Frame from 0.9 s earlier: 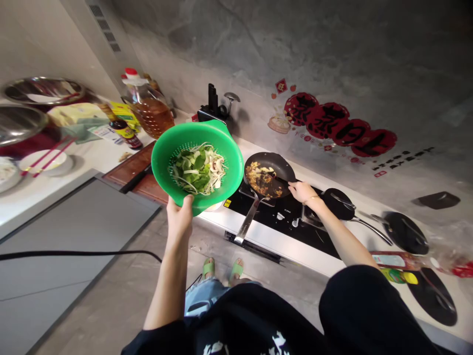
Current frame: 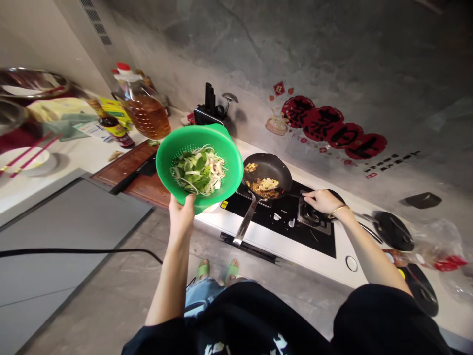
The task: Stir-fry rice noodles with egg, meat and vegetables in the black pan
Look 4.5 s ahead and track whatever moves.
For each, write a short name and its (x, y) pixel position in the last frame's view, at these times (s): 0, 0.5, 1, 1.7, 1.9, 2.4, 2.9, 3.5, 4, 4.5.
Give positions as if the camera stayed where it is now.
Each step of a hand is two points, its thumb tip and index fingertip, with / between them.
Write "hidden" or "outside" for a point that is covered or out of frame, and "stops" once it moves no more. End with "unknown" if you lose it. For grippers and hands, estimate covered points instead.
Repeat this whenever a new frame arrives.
green plastic colander: (200, 168) (200, 166) (198, 170) (195, 170) (194, 169) (201, 170) (228, 149) (277, 152) (270, 135) (264, 143)
black spatula: (291, 194) (273, 185) (289, 179) (285, 179) (290, 192) (289, 185) (291, 184) (299, 202) (309, 199) (294, 171)
left hand: (194, 193)/(189, 188) (195, 192)/(190, 185) (193, 196)/(188, 191) (189, 197)/(184, 195) (189, 197)/(184, 193) (195, 195)/(190, 189) (220, 174)/(204, 154) (261, 169)/(270, 156) (256, 157)/(251, 135) (256, 160)/(248, 136)
right hand: (303, 196)/(299, 194) (286, 193)/(282, 188) (301, 188)/(298, 191) (296, 189)/(294, 187) (301, 193)/(297, 194) (301, 189)/(297, 189) (301, 193)/(299, 189) (306, 211)/(303, 206) (319, 211)/(315, 205) (307, 203)/(306, 190)

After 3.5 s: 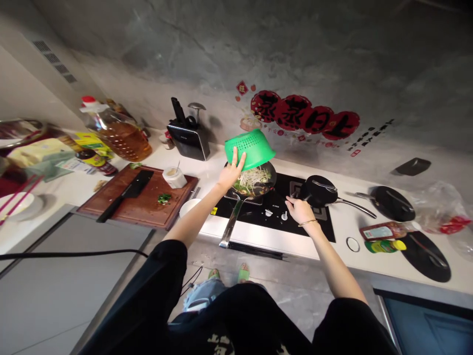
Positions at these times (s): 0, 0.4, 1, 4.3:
green plastic colander: (250, 150) (235, 135) (232, 144) (150, 155)
black spatula: (281, 194) (287, 189) (265, 164) (245, 185)
left hand: (236, 169)/(243, 155) (225, 159)/(215, 138) (226, 161)/(213, 140) (210, 213)/(212, 224)
right hand: (288, 202)/(286, 198) (298, 199)/(295, 194) (283, 193)/(281, 181) (249, 195)/(256, 191)

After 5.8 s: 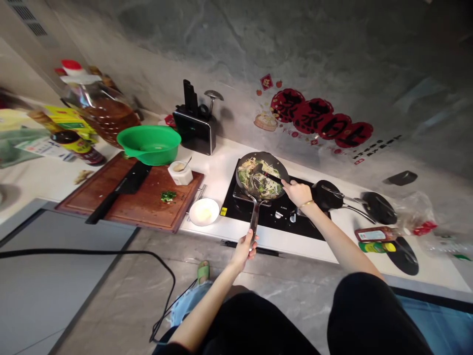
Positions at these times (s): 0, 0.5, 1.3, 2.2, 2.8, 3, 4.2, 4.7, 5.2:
black spatula: (276, 176) (303, 190) (291, 195) (290, 186) (293, 188) (278, 188) (280, 181) (277, 180) (301, 189)
right hand: (284, 188)/(283, 181) (317, 192)/(312, 189) (304, 197)/(300, 194) (306, 191)/(303, 187) (304, 193)/(300, 190) (294, 193)/(289, 188) (293, 187)/(290, 183) (289, 187)/(287, 181) (317, 191)/(312, 189)

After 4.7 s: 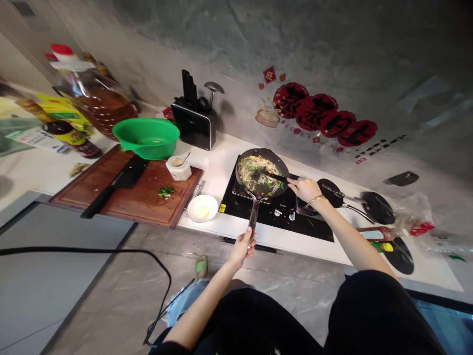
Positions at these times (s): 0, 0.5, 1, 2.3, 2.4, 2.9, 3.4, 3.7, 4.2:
black spatula: (278, 177) (302, 188) (270, 172) (292, 191) (287, 183) (283, 200) (279, 179) (292, 189) (288, 190)
right hand: (290, 185)/(288, 179) (318, 190)/(313, 188) (282, 180)/(279, 175) (308, 193)/(303, 191) (300, 188)/(297, 186) (295, 205)/(292, 201) (291, 184)/(289, 182) (307, 191)/(304, 188) (301, 192)/(296, 189)

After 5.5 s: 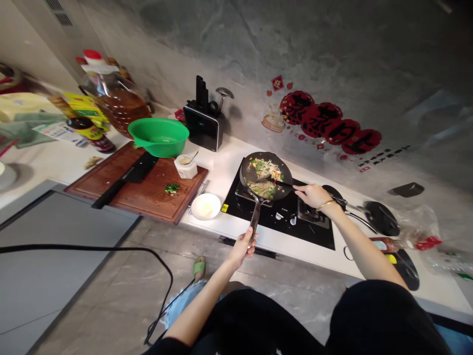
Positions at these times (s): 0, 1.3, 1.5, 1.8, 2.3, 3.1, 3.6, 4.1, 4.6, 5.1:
black spatula: (284, 183) (277, 176) (284, 180) (277, 194) (293, 193) (286, 189) (295, 183) (282, 172) (284, 188) (279, 179)
right hand: (297, 191)/(293, 186) (288, 186)/(286, 182) (294, 192)/(292, 188) (291, 198)/(287, 193) (305, 197)/(301, 194) (302, 195)/(298, 192) (313, 186)/(311, 190) (291, 182)/(289, 179) (298, 192)/(293, 187) unknown

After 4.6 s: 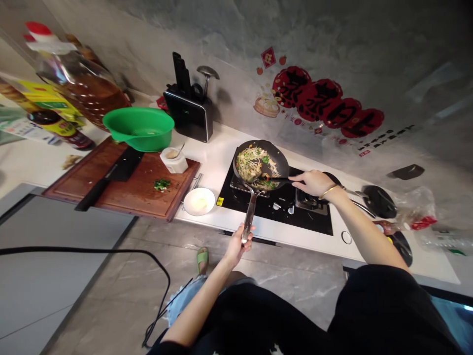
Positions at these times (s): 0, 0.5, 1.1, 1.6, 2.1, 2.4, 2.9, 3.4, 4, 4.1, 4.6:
black spatula: (279, 178) (274, 169) (269, 159) (285, 181) (286, 177) (287, 175) (279, 190) (279, 190) (278, 176) (272, 167) (282, 160)
left hand: (244, 223)/(254, 228) (244, 223)/(254, 228) (245, 223)/(254, 228) (244, 223)/(254, 228) (244, 223)/(254, 227) (244, 223)/(254, 228) (243, 222)/(254, 227) (243, 223)/(254, 227) (244, 220)/(255, 226) (248, 219)/(255, 225) (253, 218)/(253, 220)

